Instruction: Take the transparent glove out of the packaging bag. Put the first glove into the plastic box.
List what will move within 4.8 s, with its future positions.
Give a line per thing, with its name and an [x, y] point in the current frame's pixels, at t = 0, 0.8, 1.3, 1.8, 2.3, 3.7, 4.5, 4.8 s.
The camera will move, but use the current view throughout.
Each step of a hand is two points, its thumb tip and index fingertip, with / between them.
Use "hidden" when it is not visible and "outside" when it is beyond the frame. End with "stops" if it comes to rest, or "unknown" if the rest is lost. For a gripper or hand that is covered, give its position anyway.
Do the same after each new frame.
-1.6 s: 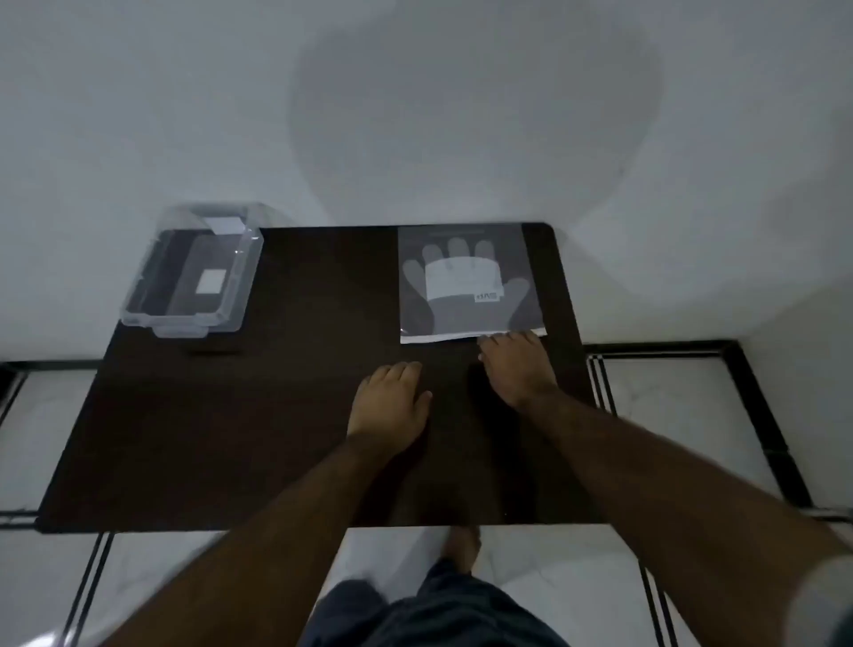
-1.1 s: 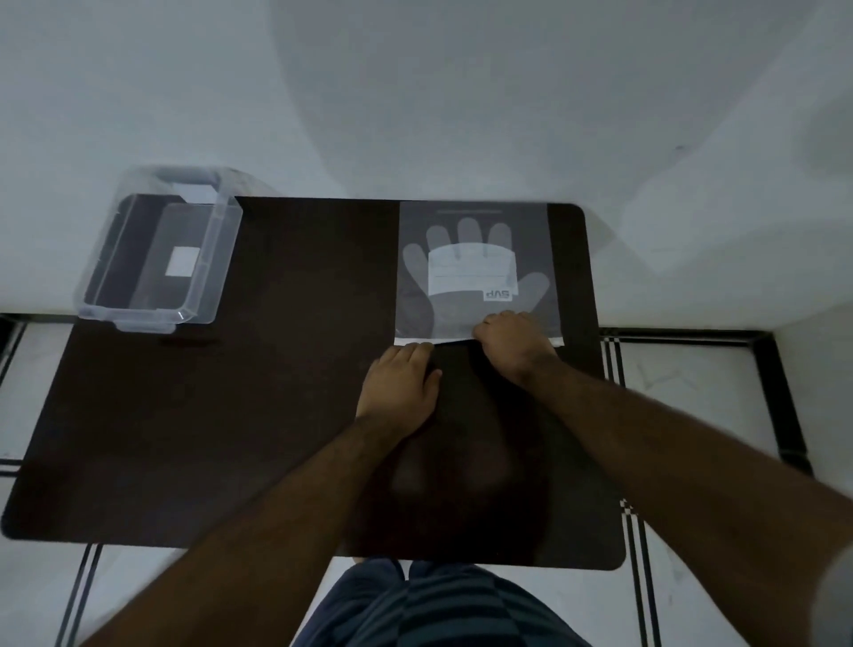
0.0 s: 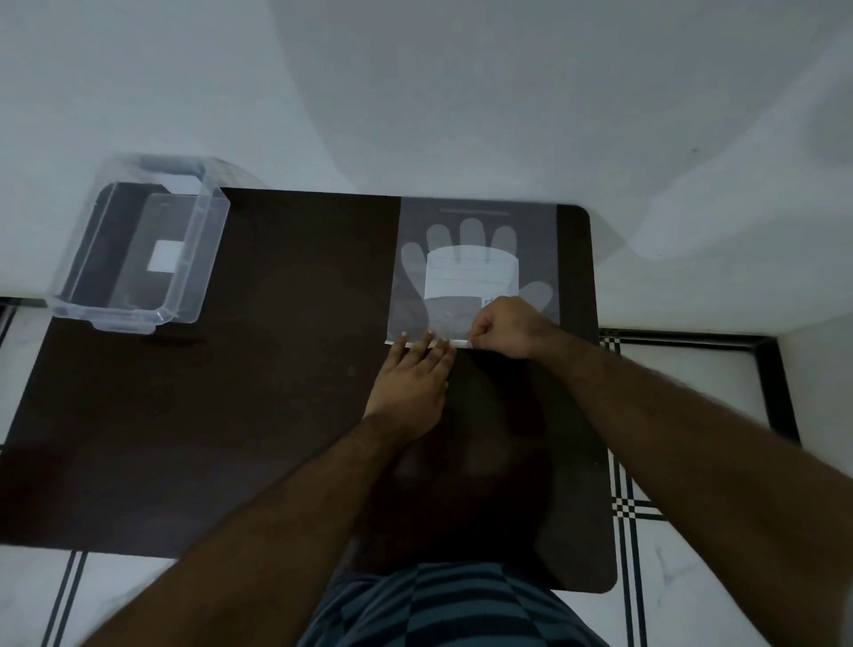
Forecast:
translucent packaging bag with white label: [473, 273] [477, 270] [481, 272] [478, 271] [483, 267] [470, 275] [439, 321] [439, 321]
transparent plastic glove: [469, 284] [469, 284] [471, 281] [470, 280] [477, 278] [450, 412] [434, 441] [441, 442]
left hand: [447, 377]/[451, 341] [461, 338]/[455, 329] [474, 343]/[471, 337] [475, 340]/[465, 336] [462, 343]/[465, 335] [427, 485]/[427, 479] [393, 582]/[396, 531] [319, 580]/[324, 554]
right hand: [474, 342]/[473, 343] [475, 310]/[474, 313] [479, 310]/[477, 313] [476, 311]/[475, 317] [481, 309]/[480, 312] [467, 304]/[473, 268] [414, 476]/[420, 455] [351, 550]/[366, 527]

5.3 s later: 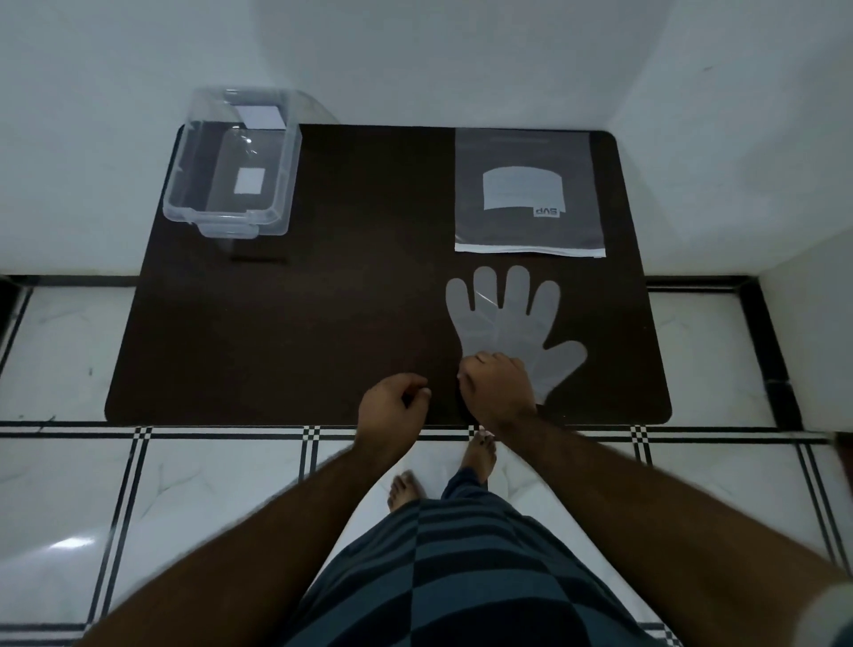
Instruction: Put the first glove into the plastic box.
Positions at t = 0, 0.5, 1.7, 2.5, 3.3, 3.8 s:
transparent plastic glove: [507, 334] [499, 341] [505, 357] [573, 312] [596, 203] [463, 109]
transparent plastic glove: hidden hidden [495, 334] [496, 359] stops
left hand: [424, 390]/[427, 380] [459, 372]/[462, 371] [476, 379]/[492, 369] [486, 402]/[494, 369] [594, 126]/[630, 42] [404, 16]/outside
right hand: [461, 370]/[464, 379] [475, 375]/[473, 371] [542, 361]/[541, 357] [635, 307]/[633, 308] [635, 91]/[626, 95] [490, 54]/[486, 34]

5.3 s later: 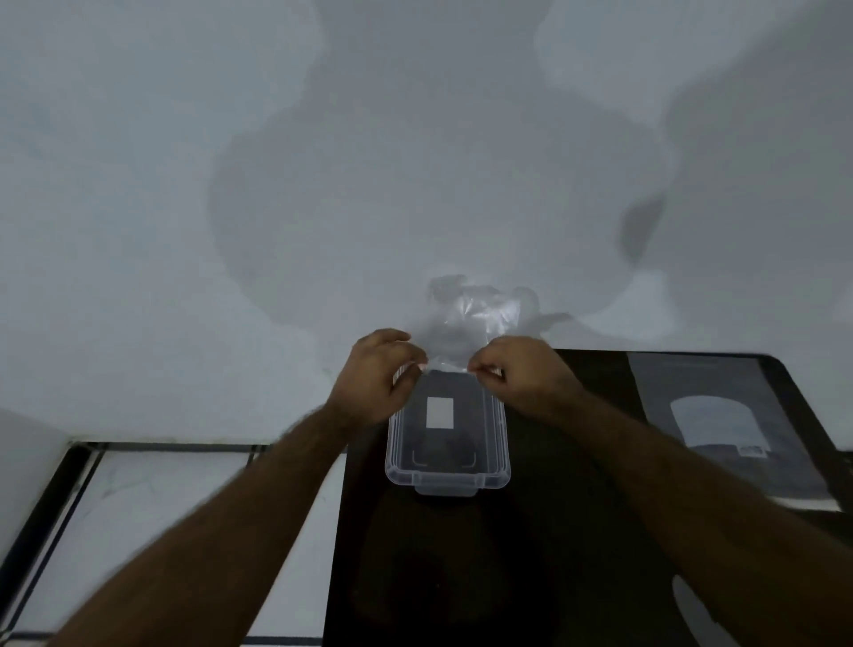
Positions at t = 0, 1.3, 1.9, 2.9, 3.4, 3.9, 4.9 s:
transparent plastic glove: [469, 320] [450, 407] [448, 413] [444, 407] stops
left hand: [413, 369]/[419, 361] [425, 415]/[407, 421] [416, 424]/[417, 392] [407, 394]/[411, 387] [419, 376]/[420, 360] [408, 413]/[413, 381] [424, 396]/[428, 389]
right hand: [480, 370]/[473, 369] [452, 447]/[448, 422] [453, 441]/[465, 435] [440, 446]/[443, 429] [439, 451]/[434, 434] [435, 455]/[428, 432] [429, 446]/[438, 419]

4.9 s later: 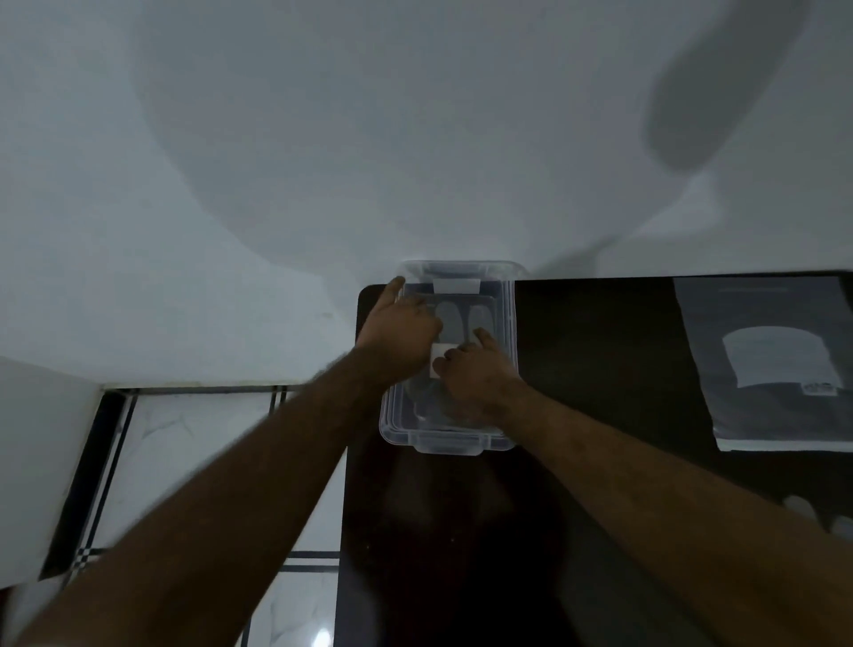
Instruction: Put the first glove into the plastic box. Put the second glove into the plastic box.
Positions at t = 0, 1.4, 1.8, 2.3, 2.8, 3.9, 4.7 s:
transparent plastic glove: [813, 518] [813, 518] [813, 518] [813, 518] outside outside [477, 278]
left hand: [423, 342]/[428, 334] [416, 408]/[416, 397] [418, 395]/[414, 390] [601, 525]/[596, 514] outside [745, 572]/[784, 576] [392, 213]/[401, 209]
right hand: [430, 398]/[441, 366] [472, 412]/[473, 393] [460, 410]/[461, 406] [710, 545]/[672, 523] outside outside [499, 206]/[489, 199]

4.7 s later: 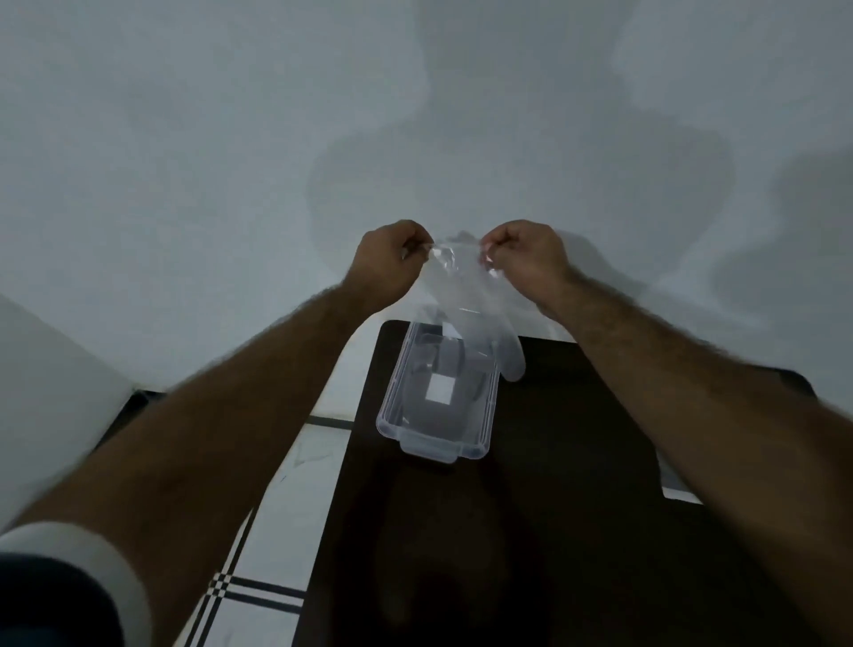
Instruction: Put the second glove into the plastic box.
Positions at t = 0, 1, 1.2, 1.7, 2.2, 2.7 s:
transparent plastic glove: [469, 300] [442, 370] stops
left hand: [420, 251]/[426, 251] [399, 403]/[405, 400] [404, 412]/[406, 413] [426, 416]/[414, 423] [438, 422]/[416, 416] [441, 433]/[421, 415]
right hand: [490, 258]/[484, 252] [461, 399]/[457, 398] [457, 422]/[452, 413] [449, 406]/[445, 385] [447, 434]/[452, 386] [461, 439]/[457, 383]

